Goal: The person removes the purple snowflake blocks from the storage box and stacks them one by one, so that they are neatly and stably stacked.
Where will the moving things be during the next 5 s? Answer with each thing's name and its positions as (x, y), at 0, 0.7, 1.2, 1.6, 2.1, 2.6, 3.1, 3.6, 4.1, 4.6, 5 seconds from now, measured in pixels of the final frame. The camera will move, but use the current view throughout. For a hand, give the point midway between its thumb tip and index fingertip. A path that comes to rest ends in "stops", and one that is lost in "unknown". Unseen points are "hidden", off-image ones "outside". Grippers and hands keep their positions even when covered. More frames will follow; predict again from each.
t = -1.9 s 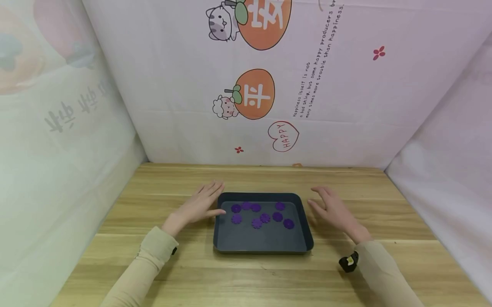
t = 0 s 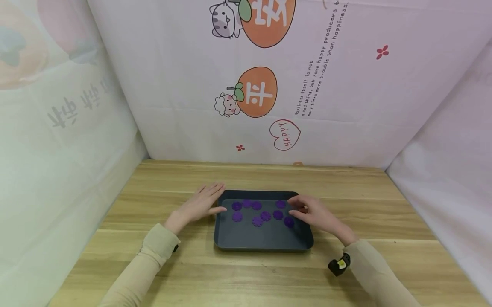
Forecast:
purple snowflake block: (289, 222) (289, 222) (289, 221) (288, 222) (288, 222) (288, 221) (288, 221) (288, 222) (288, 219) (297, 212) (307, 210)
right hand: (294, 208) (292, 218) (293, 221) (293, 223) (292, 222) (292, 222) (293, 222) (293, 222) (292, 220) (302, 213) (311, 211)

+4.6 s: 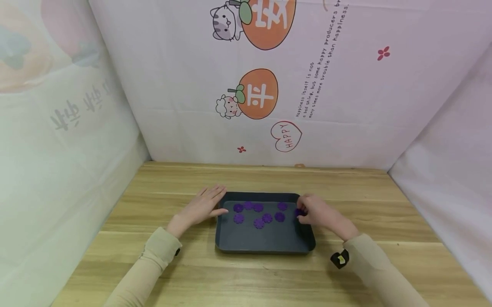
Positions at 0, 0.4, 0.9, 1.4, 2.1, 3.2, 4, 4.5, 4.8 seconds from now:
purple snowflake block: (299, 213) (309, 211) (319, 211) (327, 213) (332, 217) stops
right hand: (303, 214) (313, 213) (324, 213) (331, 216) (337, 219) (336, 220) (328, 207) (315, 205) (304, 208)

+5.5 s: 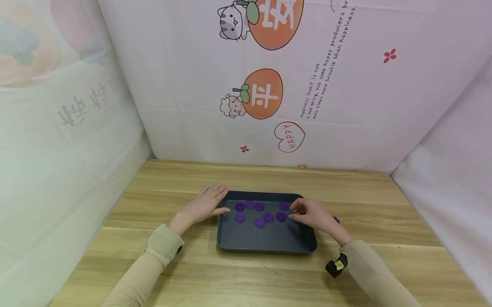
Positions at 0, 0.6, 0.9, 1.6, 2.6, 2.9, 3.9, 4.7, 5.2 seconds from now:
purple snowflake block: (281, 217) (281, 217) (281, 217) (281, 217) (281, 217) (281, 217) (289, 213) (301, 212) (309, 210)
right hand: (295, 214) (291, 217) (290, 218) (289, 219) (289, 219) (289, 219) (297, 215) (309, 214) (319, 213)

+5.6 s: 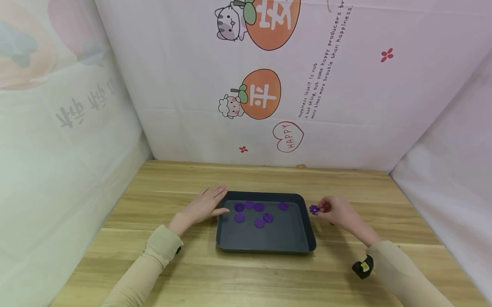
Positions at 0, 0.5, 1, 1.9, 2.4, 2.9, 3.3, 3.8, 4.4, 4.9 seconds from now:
purple snowflake block: (314, 209) (320, 212) (327, 215) (333, 218) stops
right hand: (323, 213) (329, 215) (337, 218) (342, 220) (341, 221) (341, 220) (335, 217) (324, 211) (310, 206) (299, 208)

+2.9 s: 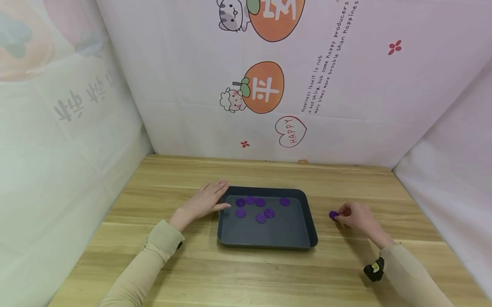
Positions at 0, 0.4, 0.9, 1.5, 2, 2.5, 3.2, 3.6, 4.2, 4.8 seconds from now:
right hand: (343, 217) (337, 214) (326, 207) (312, 203) (301, 205) (293, 206) (284, 208) (279, 211) (276, 214) (276, 214)

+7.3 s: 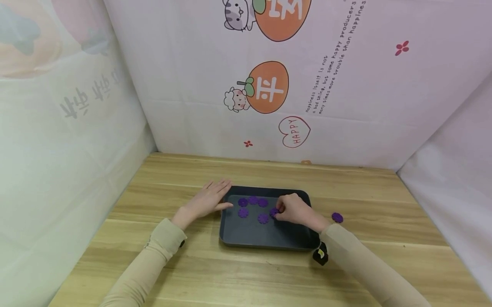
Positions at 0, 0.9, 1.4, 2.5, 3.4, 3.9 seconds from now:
purple snowflake block: (274, 212) (292, 205) (305, 203) (327, 207) (336, 214) (336, 215)
right hand: (281, 214) (299, 207) (312, 205) (334, 210) (344, 216) (345, 218)

